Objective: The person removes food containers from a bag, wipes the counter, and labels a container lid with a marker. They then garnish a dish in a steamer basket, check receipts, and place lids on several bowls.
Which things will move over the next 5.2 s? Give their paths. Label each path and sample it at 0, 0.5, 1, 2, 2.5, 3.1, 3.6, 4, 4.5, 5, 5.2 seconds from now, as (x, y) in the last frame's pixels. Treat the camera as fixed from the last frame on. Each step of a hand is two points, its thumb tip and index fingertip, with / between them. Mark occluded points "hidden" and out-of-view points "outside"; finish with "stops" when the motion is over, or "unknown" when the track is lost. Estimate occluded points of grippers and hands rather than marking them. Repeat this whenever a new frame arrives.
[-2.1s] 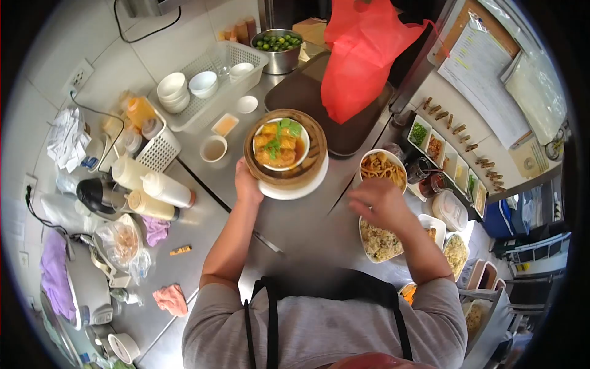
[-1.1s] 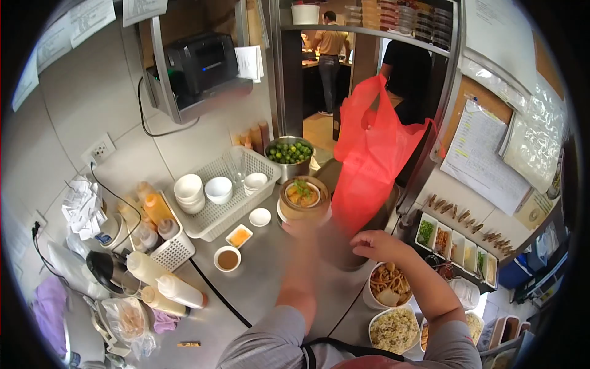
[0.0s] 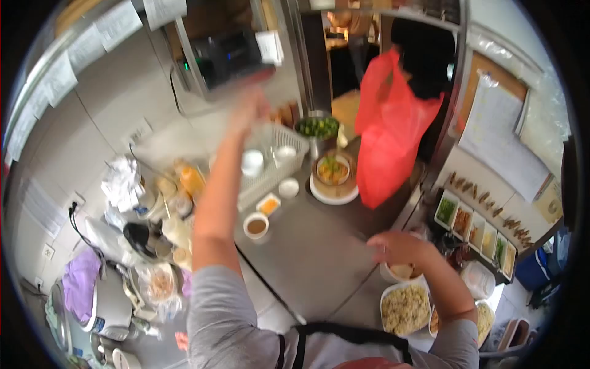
white paper tub of noodles: (402, 268) (402, 268) (402, 268) (407, 258) (374, 265) (177, 351) (155, 360) stops
pink cloth: (182, 340) (182, 340) (182, 340) (182, 340) (182, 340) (181, 343) (181, 345) (164, 348) (193, 331) (199, 335) (200, 331)
wooden clothespin: (212, 305) (212, 305) (212, 305) (212, 305) (212, 305) (212, 305) (212, 305) (247, 299) (313, 281) (507, 251) (515, 245)
left hand: (259, 93)/(266, 96) (297, 173)/(297, 170) (330, 260)/(329, 250) (393, 266)/(392, 271) (354, 278)/(357, 271) (173, 368)/(173, 358) outside/(151, 368) (182, 365)/(172, 352) (194, 341)/(190, 337) (202, 338)/(198, 331) (206, 339)/(199, 334)
right hand: (376, 259)/(373, 244) (383, 273)/(381, 259) (347, 332)/(343, 321) outside (470, 341)/(473, 327) (273, 348)/(267, 338) (188, 335)/(190, 332) (192, 314)/(192, 309) (310, 302)/(316, 291) (508, 254)/(511, 248) (510, 248)/(514, 241)

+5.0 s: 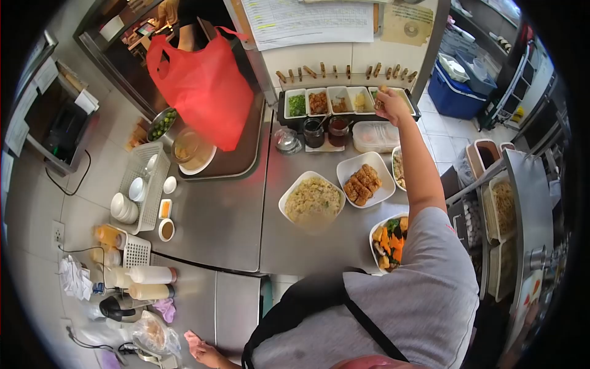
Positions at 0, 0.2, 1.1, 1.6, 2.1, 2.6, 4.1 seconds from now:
pink cloth: (194, 341) (192, 337) (193, 335) (188, 337) (202, 349) outside outside
wooden clothespin: (379, 93) (387, 84) (357, 71) hidden hidden hidden hidden
left hand: (196, 342)/(192, 340) (198, 339)/(196, 342) (196, 333)/(188, 331) (196, 336)/(191, 331) (199, 334)/(202, 332) outside outside
right hand: (379, 94)/(380, 88) (380, 88)/(382, 81) (360, 69)/(363, 69) (319, 62)/(320, 56) (201, 320)/(203, 320) (180, 359)/(177, 357) outside/(183, 367)

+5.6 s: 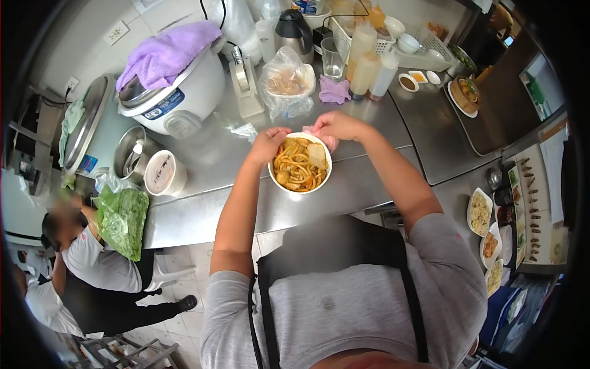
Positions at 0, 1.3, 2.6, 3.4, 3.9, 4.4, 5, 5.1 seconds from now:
white paper tub of noodles: (300, 163) (303, 163) (312, 162) (312, 138) (313, 131) (314, 124) stops
pink cloth: (324, 137) (336, 165) (347, 174) (335, 175) (345, 168) (301, 156) (292, 167) (292, 167)
left hand: (284, 133)/(290, 134) (276, 138)/(279, 139) (280, 162)/(280, 164) (301, 160)/(287, 155) (313, 168)/(306, 167) (283, 179)/(286, 181) (299, 193)/(296, 174) (300, 193)/(300, 177)
right hand: (315, 131)/(313, 130) (339, 160)/(334, 156) (333, 153)/(329, 150) (329, 156)/(328, 151) (340, 143)/(339, 134) (303, 170)/(297, 165) (338, 217)/(340, 206) (365, 236)/(368, 226)

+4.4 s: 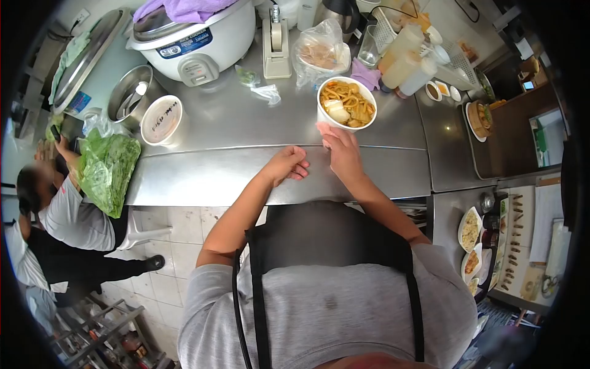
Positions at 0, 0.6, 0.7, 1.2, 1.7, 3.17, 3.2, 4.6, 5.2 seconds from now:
pink cloth: (326, 132) (314, 142) (313, 142) (308, 144) stops
clear round plastic lid: hidden hidden hidden hidden hidden (399, 248) (398, 246) (391, 196) (427, 149)
clear round plastic lid: hidden hidden hidden hidden hidden (386, 239) (386, 238) (379, 188) (409, 144)
left hand: (305, 152)/(305, 155) (318, 170)/(320, 149) (318, 171)/(322, 153) (314, 181)/(313, 161) (356, 212)/(363, 195) (391, 240)/(393, 238) (389, 240)/(392, 236) (380, 198)/(390, 186) (428, 161)/(424, 163)
right hand: (329, 147)/(325, 141) (353, 203)/(359, 192) (370, 227)/(376, 218) (404, 275)/(405, 275) (408, 279)/(411, 279) (415, 273)/(419, 272) (414, 273)/(419, 271) (408, 227)/(402, 213) (425, 173)/(417, 166)

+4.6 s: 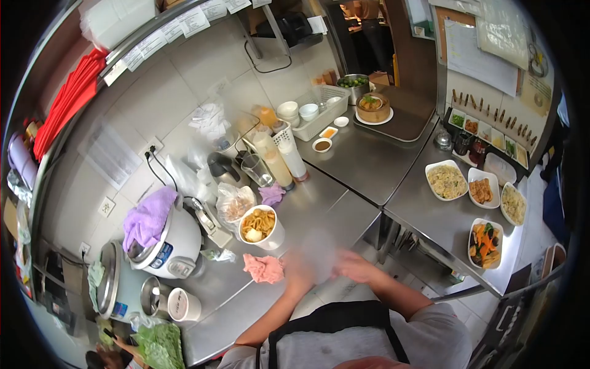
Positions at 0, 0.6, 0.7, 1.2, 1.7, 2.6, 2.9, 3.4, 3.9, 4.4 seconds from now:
white paper tub of noodles: (261, 227) (261, 227) (261, 227) (261, 227) (261, 227) (261, 227) (261, 227) (261, 227) (256, 226) (280, 224)
clear round plastic lid: (316, 256) (312, 205) (316, 193) (319, 181) (320, 180) (320, 179) (232, 200) (255, 221) (254, 224) (278, 222)
clear round plastic lid: (316, 256) (311, 208) (315, 196) (318, 185) (319, 183) (322, 179) (301, 192) stops
left hand: (309, 264)/(308, 252) (319, 211)/(320, 213) (322, 201)/(323, 205) (323, 190)/(324, 193) (327, 185)/(325, 187) (315, 196)/(314, 195) (246, 206)/(246, 204) (267, 237)/(268, 228) (244, 233)/(235, 232) (257, 220)/(257, 216)
right hand: (334, 265)/(326, 260) (323, 220)/(320, 219) (327, 209)/(324, 208) (332, 191)/(332, 194) (330, 184)/(330, 185) (324, 192)/(326, 191) (323, 181)/(325, 184) (270, 199)/(268, 193) (256, 211)/(252, 204) (270, 205)/(272, 207)

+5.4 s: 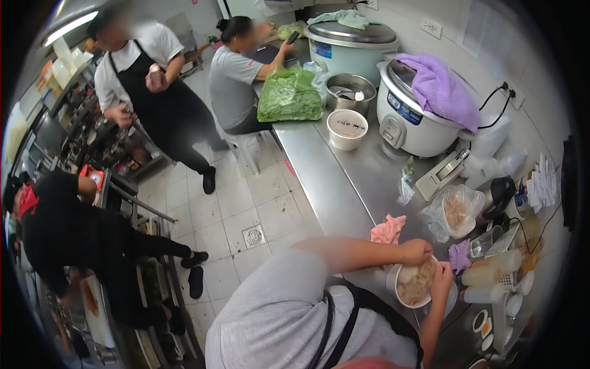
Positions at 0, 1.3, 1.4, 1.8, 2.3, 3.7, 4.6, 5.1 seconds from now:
white paper tub of noodles: (415, 282) (411, 285) (411, 284) (416, 284) (416, 283) (420, 273) (430, 263) (427, 260)
clear round plastic lid: (417, 282) (413, 284) (414, 284) (417, 282) (418, 282) (424, 275) (434, 263) (433, 260)
left hand: (428, 257)/(428, 257) (427, 260)/(429, 261) (426, 260)/(428, 260) (428, 257)/(430, 257) (427, 256)/(428, 256) (433, 249)/(434, 252) (436, 242)/(438, 240) (433, 242)/(433, 240)
right hand: (440, 265)/(439, 268) (439, 268)/(437, 269) (438, 270)/(442, 264) (438, 272)/(443, 263) (442, 273)/(441, 267) (450, 281)/(451, 277) (444, 364)/(438, 365) unknown

